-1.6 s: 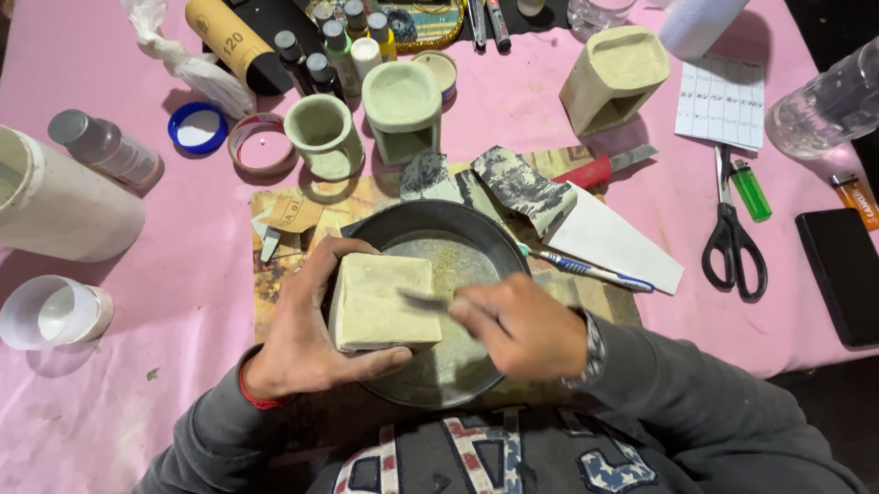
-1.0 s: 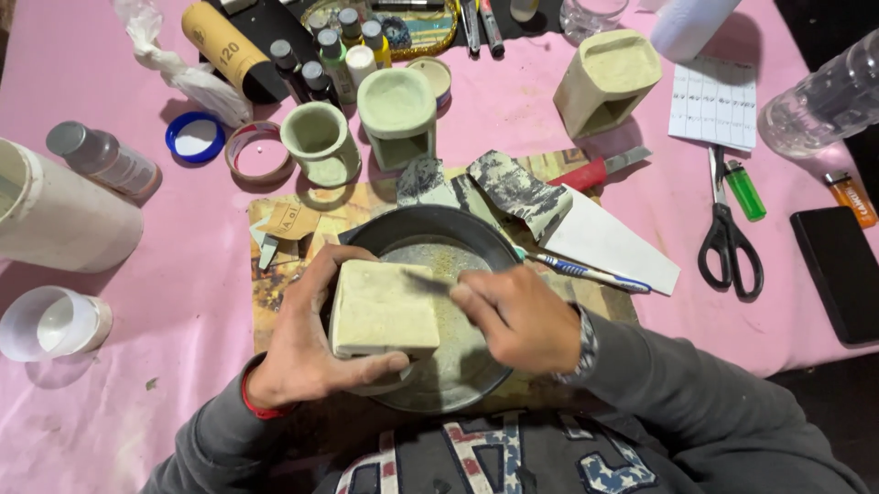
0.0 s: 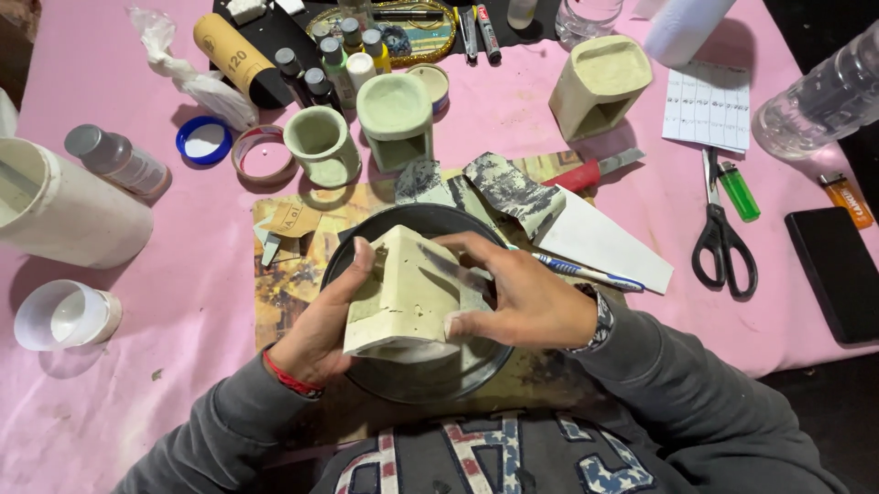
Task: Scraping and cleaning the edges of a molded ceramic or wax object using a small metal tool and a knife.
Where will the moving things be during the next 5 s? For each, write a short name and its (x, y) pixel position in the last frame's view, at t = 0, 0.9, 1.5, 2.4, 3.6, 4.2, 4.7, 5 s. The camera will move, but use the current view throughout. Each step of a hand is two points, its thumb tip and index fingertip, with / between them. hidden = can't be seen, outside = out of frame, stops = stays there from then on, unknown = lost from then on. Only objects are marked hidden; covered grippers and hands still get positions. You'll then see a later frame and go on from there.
pale molded ceramic burner block: (404, 296) (415, 308) (416, 300) (389, 310) (391, 339) stops
small dark-handled knife: (460, 273) (473, 274) (480, 269) (446, 304) (448, 318) (449, 309) (447, 294) (447, 292)
left hand: (358, 243)/(421, 262) (424, 364)/(414, 267) (464, 384)/(363, 235) (387, 368)/(377, 259) (377, 398)/(390, 285) (374, 393)/(388, 285) stops
right hand: (446, 336)/(433, 247) (429, 357)/(434, 271) (426, 352)/(448, 259) (464, 301)/(479, 306) (467, 320)/(484, 334) (467, 310)/(486, 328) (462, 298)/(480, 315) (464, 295)/(486, 315)

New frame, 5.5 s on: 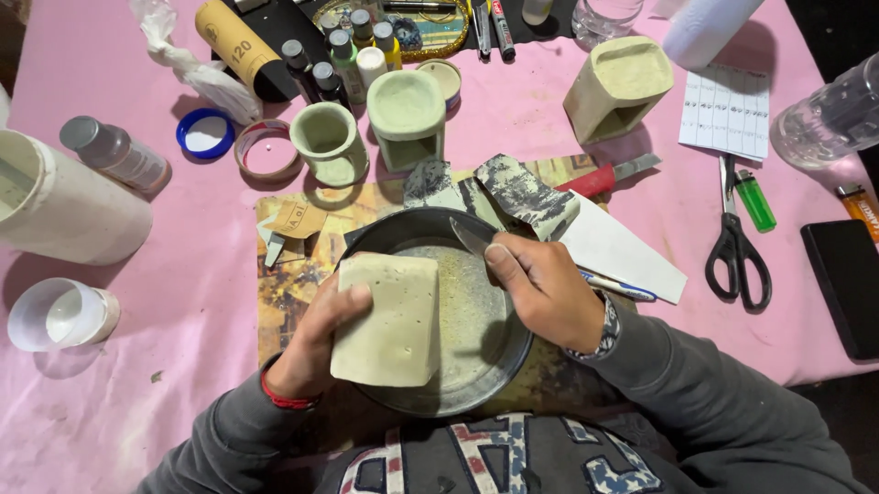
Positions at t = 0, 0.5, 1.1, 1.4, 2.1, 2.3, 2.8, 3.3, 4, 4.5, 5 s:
pale molded ceramic burner block: (386, 320) (386, 274) (410, 278) (421, 269) (412, 300) (403, 303) (393, 289) (377, 288) (389, 259) (406, 315) (406, 294)
small dark-handled knife: (477, 246) (499, 250) (493, 258) (527, 286) (508, 288) (505, 284) (460, 242) (465, 300) (458, 265) (497, 274) (480, 258)
left hand: (361, 292)/(395, 269) (345, 228)/(407, 225) (367, 235)/(441, 244) (360, 240)/(430, 254) (394, 346)/(426, 212) (354, 295)/(419, 227) (325, 242)/(377, 229) (292, 247)/(374, 230) (299, 219)/(391, 202) (360, 266)/(417, 253) (364, 312)/(404, 231)
right hand: (489, 249)/(498, 275) (462, 281)/(467, 230) (463, 307)/(444, 222) (479, 265)/(449, 238) (465, 229)/(477, 325) (473, 216)/(458, 328) (472, 246)/(475, 262) (475, 297)/(474, 298) (478, 268)/(480, 266) (451, 298)/(468, 290) (484, 263)/(485, 268)

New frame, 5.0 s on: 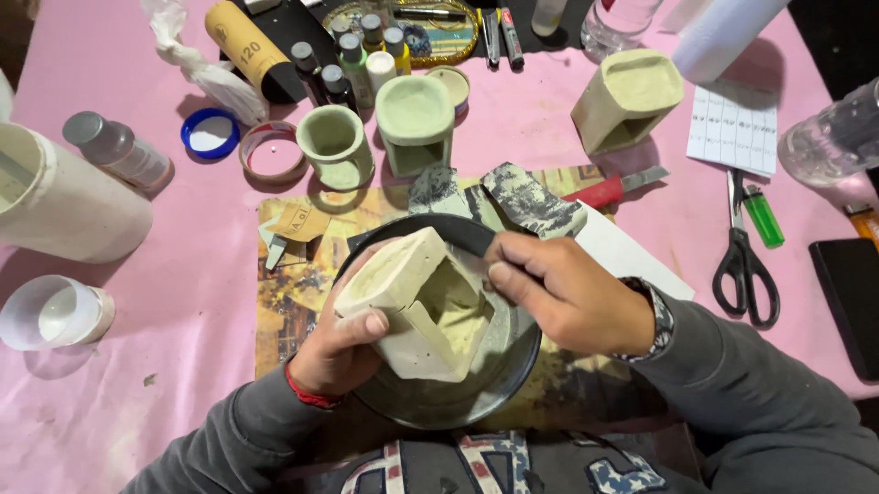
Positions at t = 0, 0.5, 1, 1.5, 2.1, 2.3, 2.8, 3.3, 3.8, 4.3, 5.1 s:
pale molded ceramic burner block: (416, 305) (413, 285) (439, 304) (416, 297) (402, 294) (404, 287) (402, 284) (408, 280) (407, 286) (405, 284) (381, 256)
small dark-handled knife: (490, 270) (506, 272) (506, 306) (541, 268) (546, 289) (547, 297) (448, 315) (445, 324) (446, 319) (443, 316) (604, 284)
left hand: (377, 322)/(414, 243) (382, 357)/(381, 223) (414, 342)/(409, 244) (420, 342)/(367, 259) (410, 340)/(375, 288) (402, 340)/(403, 286) (398, 351)/(413, 290) (408, 359)/(424, 296) (401, 351)/(416, 289) (396, 344)/(416, 283) (369, 303)/(387, 280)
right hand: (494, 275)/(494, 281) (476, 360)/(461, 229) (497, 341)/(458, 248) (519, 318)/(515, 204) (493, 292)/(521, 308) (470, 294)/(502, 312) (451, 318)/(485, 328) (452, 338)/(476, 343) (448, 320)/(477, 339) (446, 317)/(478, 332) (475, 309)/(509, 307)

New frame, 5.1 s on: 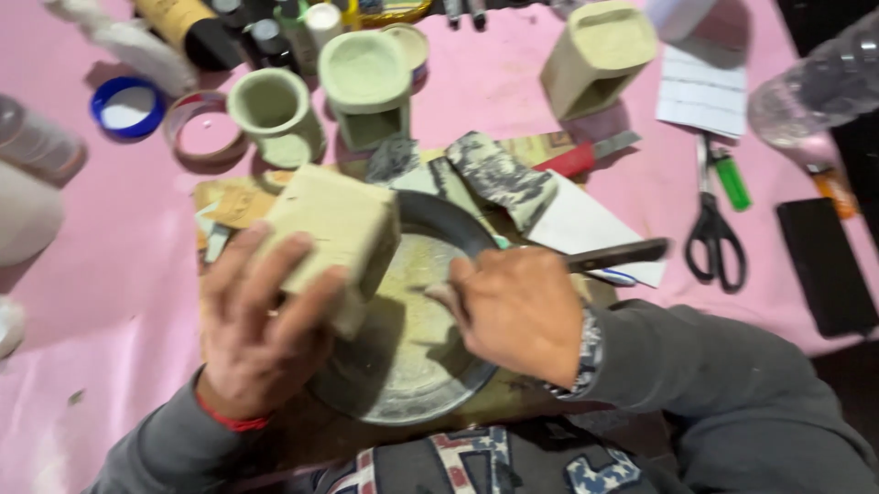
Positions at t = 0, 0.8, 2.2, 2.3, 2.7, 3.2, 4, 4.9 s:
pale molded ceramic burner block: (330, 244) (368, 301) (370, 303) (354, 290) (355, 334) (363, 335) (360, 327) (356, 320)
small dark-handled knife: (570, 262) (502, 133) (532, 163) (532, 163) (542, 172) (529, 172) (520, 160) (520, 160)
red utility cutter: (586, 155) (586, 155) (586, 155) (586, 155) (586, 155) (586, 155) (705, 226) (484, 312)
left hand: (322, 296)/(335, 272) (321, 284)/(369, 279) (323, 272)/(384, 261) (296, 265)/(369, 246) (280, 286)/(394, 244) (296, 297)/(397, 243) (300, 289)/(388, 237) (304, 278)/(373, 243)
right hand: (439, 294)/(475, 289) (525, 154)/(517, 147) (438, 280)/(379, 237) (508, 219)/(473, 175) (593, 216)/(564, 170) (587, 192)/(569, 155) (737, 187)/(740, 174) (516, 269)/(486, 230)

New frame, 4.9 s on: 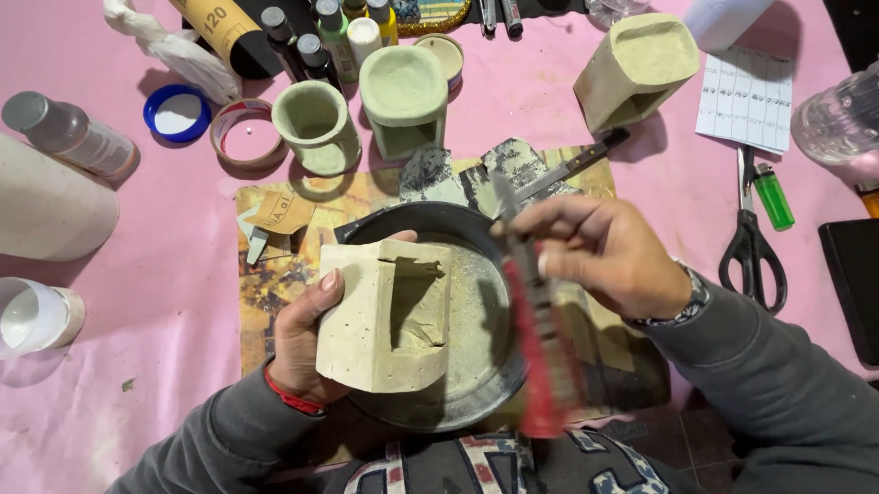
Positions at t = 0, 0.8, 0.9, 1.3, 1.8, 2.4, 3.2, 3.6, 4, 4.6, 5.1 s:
red utility cutter: (536, 322) (571, 271) (579, 275) (582, 273) (592, 282) (591, 277) (590, 276) (593, 276) (595, 280) (588, 267) (601, 274)
left hand: (335, 275)/(401, 242) (349, 291)/(380, 252) (350, 297)/(384, 256) (361, 289)/(402, 261) (362, 281)/(412, 279) (366, 287)/(414, 284) (375, 287)/(422, 276) (359, 277)/(414, 275) (372, 284)/(420, 281) (373, 283)/(420, 276) (365, 281)/(413, 279)
right hand: (545, 273)/(515, 232) (455, 312)/(469, 274) (455, 390)/(482, 288) (453, 406)/(485, 282) (448, 393)/(492, 289) (451, 391)/(484, 290) (445, 388)/(489, 286) (449, 377)/(490, 291) (450, 386)/(488, 289) (453, 388)/(484, 274) (452, 379)/(497, 284)

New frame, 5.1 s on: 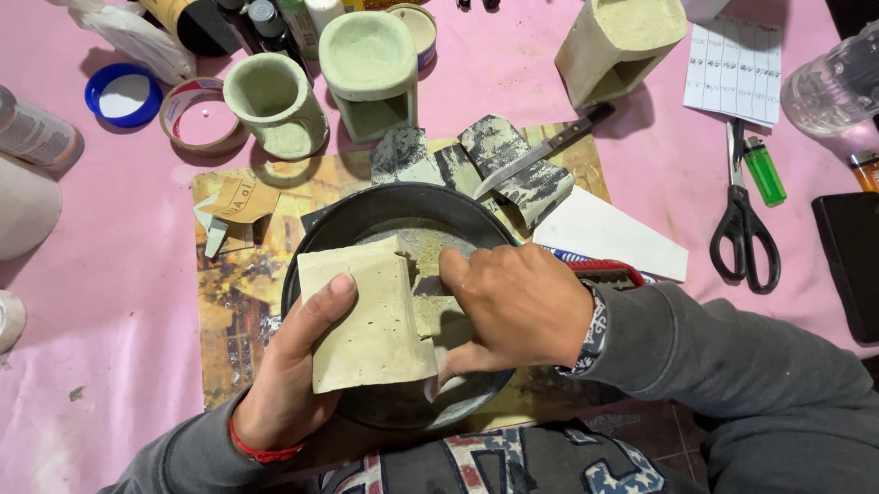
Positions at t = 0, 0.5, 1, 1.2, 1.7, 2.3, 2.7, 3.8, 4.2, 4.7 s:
pale molded ceramic burner block: (368, 316) (369, 324) (372, 327) (372, 331) (372, 329) (373, 331) (370, 329) (361, 331) (367, 340) (361, 333)
red utility cutter: (584, 272) (582, 273) (576, 272) (577, 278) (575, 278) (577, 282) (580, 277) (561, 262) (549, 246) (545, 255)
left hand: (339, 282)/(392, 277) (342, 283)/(400, 271) (350, 290)/(401, 277) (347, 292)/(386, 271) (345, 291)/(398, 280) (349, 290)/(402, 280) (341, 290)/(397, 274) (331, 306)/(364, 271) (345, 315)/(381, 283) (337, 309)/(354, 274)
right hand: (436, 380)/(479, 279) (438, 383)/(475, 283) (440, 393)/(468, 280) (434, 392)/(461, 281) (437, 394)/(461, 281) (435, 394)/(467, 288) (437, 387)/(476, 288) (448, 338)/(472, 313) (441, 321)/(460, 295) (432, 334)/(456, 307)

